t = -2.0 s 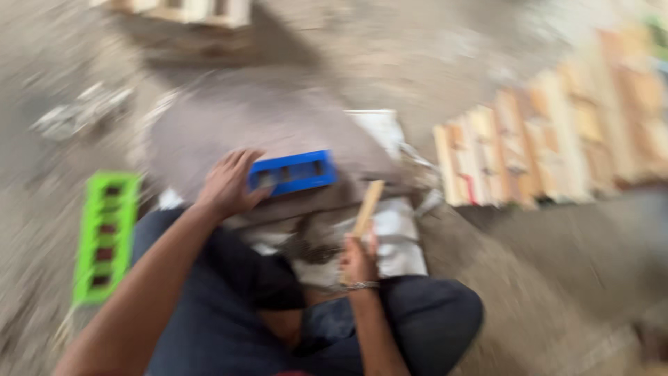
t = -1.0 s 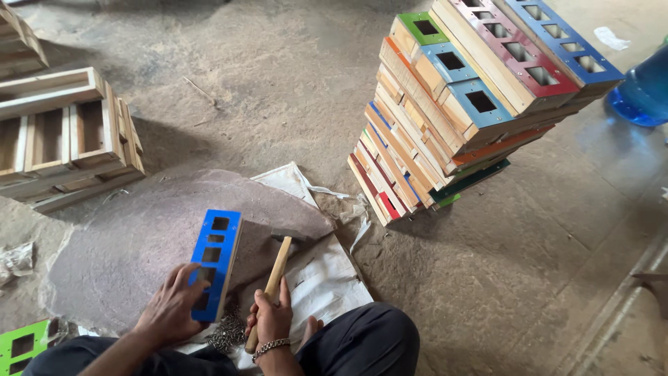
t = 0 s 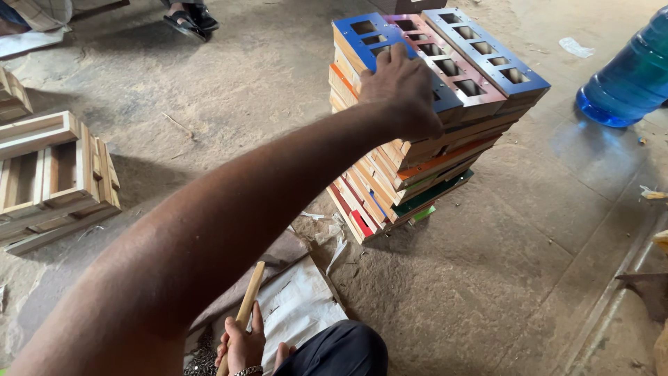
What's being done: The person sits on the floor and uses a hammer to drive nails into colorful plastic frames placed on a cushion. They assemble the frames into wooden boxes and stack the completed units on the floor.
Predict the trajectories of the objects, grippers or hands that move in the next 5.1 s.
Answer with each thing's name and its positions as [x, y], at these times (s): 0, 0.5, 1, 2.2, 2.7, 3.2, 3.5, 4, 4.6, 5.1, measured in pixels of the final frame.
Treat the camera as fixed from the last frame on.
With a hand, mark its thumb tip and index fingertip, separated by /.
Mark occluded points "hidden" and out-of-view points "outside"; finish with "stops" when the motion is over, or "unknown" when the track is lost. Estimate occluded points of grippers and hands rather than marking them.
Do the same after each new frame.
wooden box with blue faceplate: [395, 65] [361, 45] hidden hidden hidden hidden hidden hidden hidden hidden
hammer with wooden handle: [249, 299] [215, 305] [183, 312] [204, 276] [176, 278] [156, 323] [149, 349] [18, 290] [119, 307] [51, 341]
open wooden box: [35, 135] [35, 135] [35, 135] [44, 152] [108, 265] [126, 302] [117, 293] [126, 301] [124, 300] [143, 289]
left hand: [428, 129]/[416, 104] [451, 144]/[423, 92] [145, 292]/[155, 279] [22, 162]/[25, 154] [89, 283]/[101, 286] [106, 303]/[100, 295] [97, 302]/[96, 289] [113, 311]/[130, 289] [115, 307]/[130, 286] [102, 324]/[96, 309]
right hand: [226, 311]/[258, 293] [229, 319]/[260, 299] [204, 333]/[230, 304] [225, 322]/[249, 285] [209, 314]/[232, 278] [194, 341]/[221, 331] [202, 358]/[212, 349] [151, 326]/[165, 281] [196, 337]/[207, 294] [162, 367]/[179, 316]

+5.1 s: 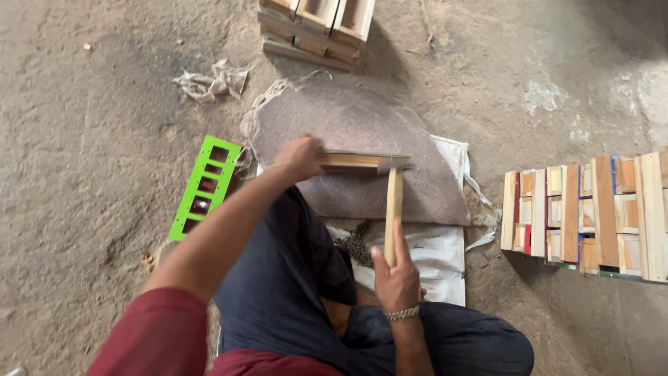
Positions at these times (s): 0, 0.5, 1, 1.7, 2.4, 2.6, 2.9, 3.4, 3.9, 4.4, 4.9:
hammer with wooden handle: [395, 205] [353, 192] [416, 219] [414, 219] [420, 220] [415, 224] stops
open wooden box: [355, 163] [378, 161] [356, 168] [356, 168] [359, 177] [358, 179] [349, 180] [349, 184] [351, 183] [349, 179] [346, 179]
green plastic faceplate: [206, 189] [206, 189] [206, 189] [196, 153] [365, 170] [360, 172] [350, 173] stops
left hand: [322, 170]/[320, 153] [346, 170]/[338, 157] [317, 148]/[299, 135] [211, 181]/[187, 169] [352, 190]/[348, 144] [329, 187]/[300, 158] [326, 186]/[300, 158] [300, 184]/[304, 139] [305, 183]/[311, 152] [315, 184]/[302, 174] [321, 175]/[290, 149]
right hand: [377, 249]/[403, 221] [345, 234]/[362, 207] [400, 233]/[427, 216] [387, 238]/[412, 224] [400, 221]/[423, 205] [394, 189]/[422, 165] [372, 203]/[399, 174] [382, 209]/[391, 161] [396, 198]/[390, 156] [378, 203]/[412, 169] [380, 208]/[416, 178]

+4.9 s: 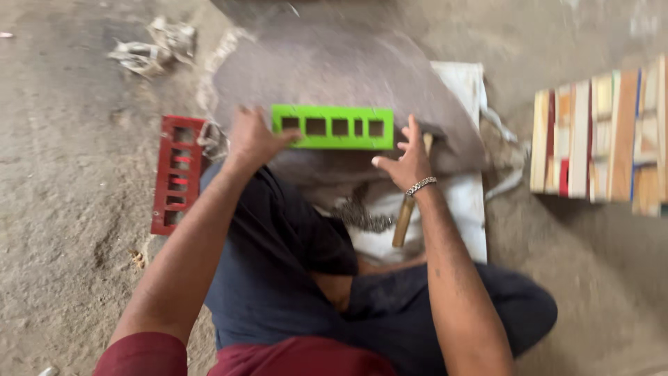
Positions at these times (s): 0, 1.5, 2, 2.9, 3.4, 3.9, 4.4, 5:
hammer with wooden handle: [413, 186] [427, 186] [428, 178] [428, 163] [413, 143] [412, 141] [420, 139] [406, 125]
left hand: [301, 134]/[259, 109] [373, 193]/[375, 187] [366, 111]/[368, 105] [373, 117]/[374, 113] [372, 114]/[372, 90] [372, 114]/[369, 89] [363, 113]/[363, 86] [362, 110]/[361, 91]
right hand: [377, 161]/[417, 117] [389, 218]/[416, 200] [382, 216]/[406, 197] [396, 203]/[414, 184] [394, 197]/[413, 168] [395, 195]/[414, 167] [404, 199]/[429, 170] [396, 189]/[421, 165]

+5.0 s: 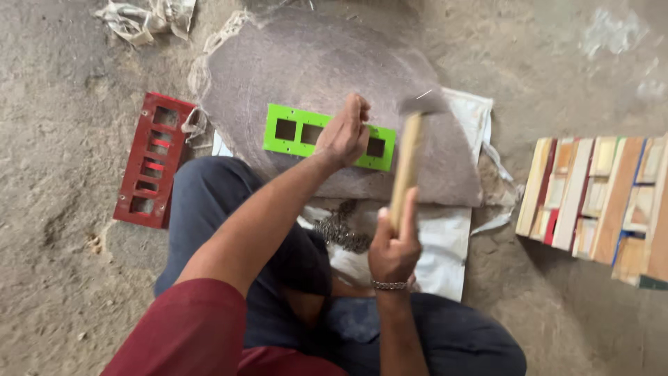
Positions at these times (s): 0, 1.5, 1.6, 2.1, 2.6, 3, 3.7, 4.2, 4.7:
hammer with wooden handle: [406, 165] [414, 220] [414, 219] [413, 223] [413, 224] [412, 223] [413, 225] [415, 224] [381, 202]
open wooden box: [328, 144] [332, 146] [339, 148] [351, 150] stops
green plastic faceplate: [329, 138] [334, 137] [341, 139] [352, 142] stops
left hand: [362, 125]/[364, 105] [274, 147]/[304, 91] [282, 144]/[312, 89] [320, 177]/[343, 122] [340, 228]/[339, 228] [348, 238]/[345, 231] [311, 107]/[314, 101] [316, 114]/[319, 113] [318, 117]/[321, 115]
right hand: [383, 217]/[413, 197] [401, 235]/[413, 216] [400, 234]/[411, 216] [400, 236]/[409, 218] [402, 236]/[411, 218] [401, 236]/[410, 219] [400, 239]/[411, 220] [398, 241]/[415, 222] [361, 247]/[392, 219]

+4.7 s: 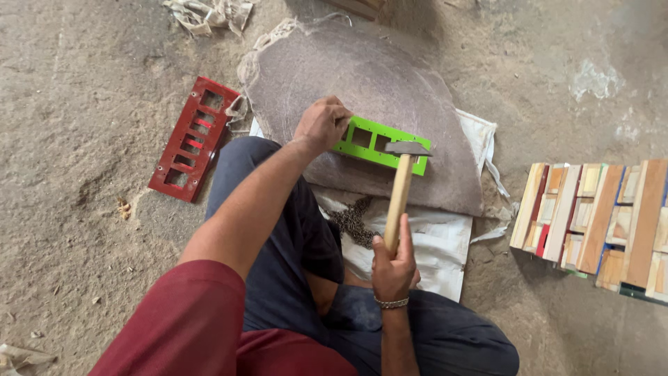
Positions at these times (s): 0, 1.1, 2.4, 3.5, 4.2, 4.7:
hammer with wooden handle: [398, 198] [369, 160] [551, 251] [421, 221] [419, 230] [419, 226]
open wooden box: [376, 147] [376, 147] [376, 147] [372, 149] [362, 125] [342, 139]
green plastic faceplate: [377, 141] [377, 141] [377, 141] [374, 143] [364, 121] [344, 134]
left hand: [346, 119]/[349, 118] [343, 117]/[343, 87] [333, 110]/[331, 88] [338, 153]/[363, 120] [354, 144]/[396, 122] [352, 157]/[372, 117]
right hand: [377, 239]/[406, 216] [359, 202]/[379, 173] [421, 215]/[454, 211] [395, 248]/[427, 231] [394, 242]/[420, 231] [394, 240]/[422, 229]

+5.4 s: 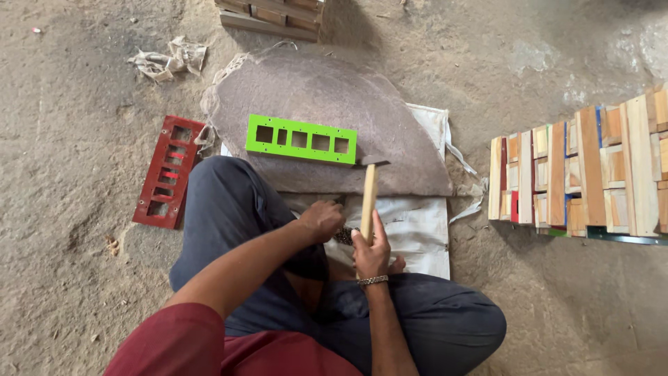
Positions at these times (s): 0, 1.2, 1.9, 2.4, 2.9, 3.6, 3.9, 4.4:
hammer with wooden handle: [368, 205] [379, 212] [381, 210] [369, 191] [361, 170] [365, 167] stops
left hand: [337, 230]/[337, 228] [331, 154]/[330, 153] [336, 135]/[337, 132] [339, 135]/[341, 134] [338, 135]/[336, 110] stops
right hand: [355, 233]/[376, 211] [360, 233]/[383, 216] [359, 235]/[384, 219] [356, 228]/[377, 203] [353, 207]/[370, 182] stops

